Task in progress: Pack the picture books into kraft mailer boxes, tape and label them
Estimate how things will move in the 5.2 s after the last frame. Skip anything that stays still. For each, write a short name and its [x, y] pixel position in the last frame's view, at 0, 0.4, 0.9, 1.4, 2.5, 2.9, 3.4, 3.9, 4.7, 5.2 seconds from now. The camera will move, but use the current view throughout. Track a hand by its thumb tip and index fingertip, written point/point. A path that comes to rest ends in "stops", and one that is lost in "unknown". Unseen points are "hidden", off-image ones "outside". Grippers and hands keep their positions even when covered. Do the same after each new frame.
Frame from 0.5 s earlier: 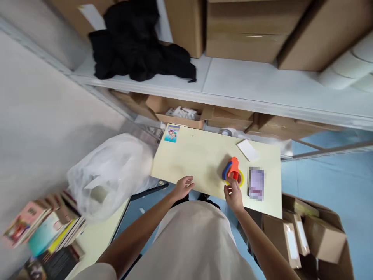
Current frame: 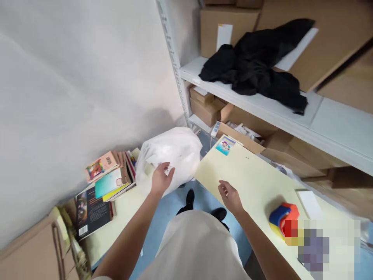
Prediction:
white foam wrapping sheet: hidden hidden [165, 162] [161, 160] [194, 154] [237, 180] [238, 186] [232, 180] [230, 179] [229, 178]
left hand: [174, 169]/[171, 165] [168, 161]/[161, 156] [159, 161]/[155, 158] [160, 162]/[149, 150] [170, 137]/[170, 139] [210, 170]/[210, 157] [220, 163]/[216, 164] [220, 164]/[219, 157] [211, 180]/[213, 180] [218, 180]/[220, 166]
right hand: [221, 188]/[218, 182] [172, 161]/[170, 153] [173, 157]/[173, 154] [170, 163]/[171, 165] [235, 167]/[237, 164] [278, 190]/[273, 189] [268, 206]/[266, 203] [251, 203]/[253, 194] [240, 200]/[242, 190] [239, 186]/[241, 181]

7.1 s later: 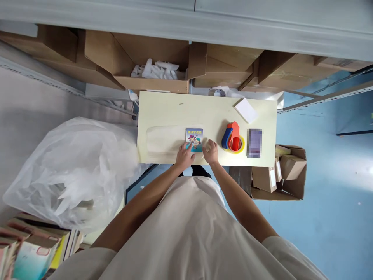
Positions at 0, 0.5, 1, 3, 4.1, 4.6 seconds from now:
white foam wrapping sheet: [176, 141] [174, 140] [179, 139] [187, 134] [171, 127] [153, 107]
small blue picture book: [194, 140] [194, 140] [199, 141] [188, 135] [171, 125] [154, 105]
left hand: [194, 155]/[193, 145] [193, 158]/[192, 147] [198, 158]/[199, 146] [182, 137]/[187, 141] unknown
right hand: [204, 148]/[208, 139] [199, 143]/[202, 141] [204, 147]/[207, 147] [184, 141]/[189, 139] [175, 139]/[177, 131] [156, 122]/[161, 112]

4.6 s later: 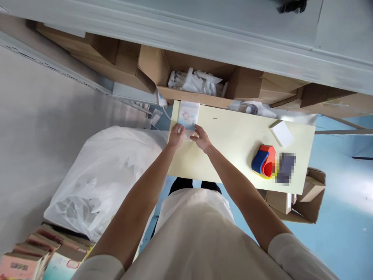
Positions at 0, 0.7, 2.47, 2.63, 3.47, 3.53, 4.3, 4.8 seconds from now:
kraft mailer box: hidden hidden outside outside outside outside outside [221, 237]
left hand: [183, 128]/[183, 126] [188, 159]/[187, 152] outside outside outside outside outside [189, 244]/[191, 230]
right hand: [191, 137]/[194, 124] [204, 167]/[205, 159] outside outside outside outside outside [257, 225]/[251, 217]

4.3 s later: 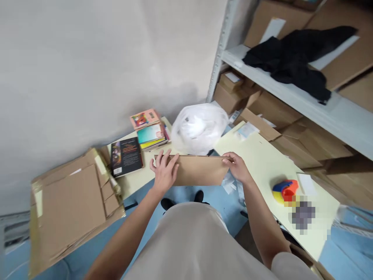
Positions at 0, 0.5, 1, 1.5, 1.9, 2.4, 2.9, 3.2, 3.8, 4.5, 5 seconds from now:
kraft mailer box: [197, 170] [255, 170] [275, 155] [274, 156] [278, 157] [276, 153] [277, 153] [274, 153] [275, 153] [276, 153] [273, 155]
left hand: [175, 165]/[177, 156] [237, 157]/[241, 154] [262, 140]/[262, 144] [260, 147]/[269, 145] [258, 150]/[263, 147] [264, 148]/[258, 148] [261, 144]/[264, 140] [262, 147]/[265, 149] [262, 150]/[273, 138] [262, 148]/[259, 149] [260, 144]/[258, 139]
right hand: [223, 160]/[221, 159] [282, 176]/[278, 175] unknown

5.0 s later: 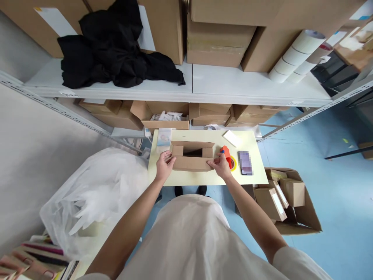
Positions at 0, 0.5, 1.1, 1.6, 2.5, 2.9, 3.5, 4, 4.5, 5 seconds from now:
orange and blue tape dispenser: [227, 157] [227, 157] [227, 157] [227, 157] [227, 157] [227, 157] [229, 152] [199, 139] [185, 148] [185, 152]
left hand: [175, 158]/[170, 152] [175, 158]/[165, 146] [176, 159]/[174, 147] [175, 161]/[176, 152] [181, 158]/[183, 153] [195, 165]/[192, 152] [198, 167]/[194, 154] [196, 169]/[195, 155] [187, 157]/[191, 154] [186, 148]/[185, 151]
right hand: [210, 161]/[217, 152] [211, 163]/[208, 146] [210, 172]/[206, 165] [211, 163]/[210, 153] [209, 154]/[207, 152] [219, 155]/[215, 151] [220, 161]/[222, 161] [217, 133]/[220, 144] [204, 145]/[210, 151] [205, 146]/[210, 153]

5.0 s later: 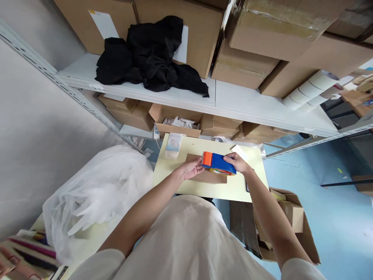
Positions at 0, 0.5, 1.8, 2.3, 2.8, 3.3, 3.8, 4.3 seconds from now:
orange and blue tape dispenser: [218, 163] [218, 164] [215, 164] [215, 165] [239, 167] [236, 170] [239, 172] [232, 172]
left hand: [203, 157]/[201, 160] [201, 157]/[202, 160] [184, 159]/[185, 157] [191, 183]/[195, 150] [189, 178]/[195, 152] [202, 182]/[204, 155] [224, 180]/[226, 159] [222, 184]/[223, 173]
right hand: [223, 158]/[225, 165] [223, 160]/[229, 167] [217, 160]/[225, 167] [217, 159]/[225, 167] [239, 163]/[248, 170] [237, 167]/[245, 171] [242, 169]/[248, 172] [229, 168]/[232, 168]

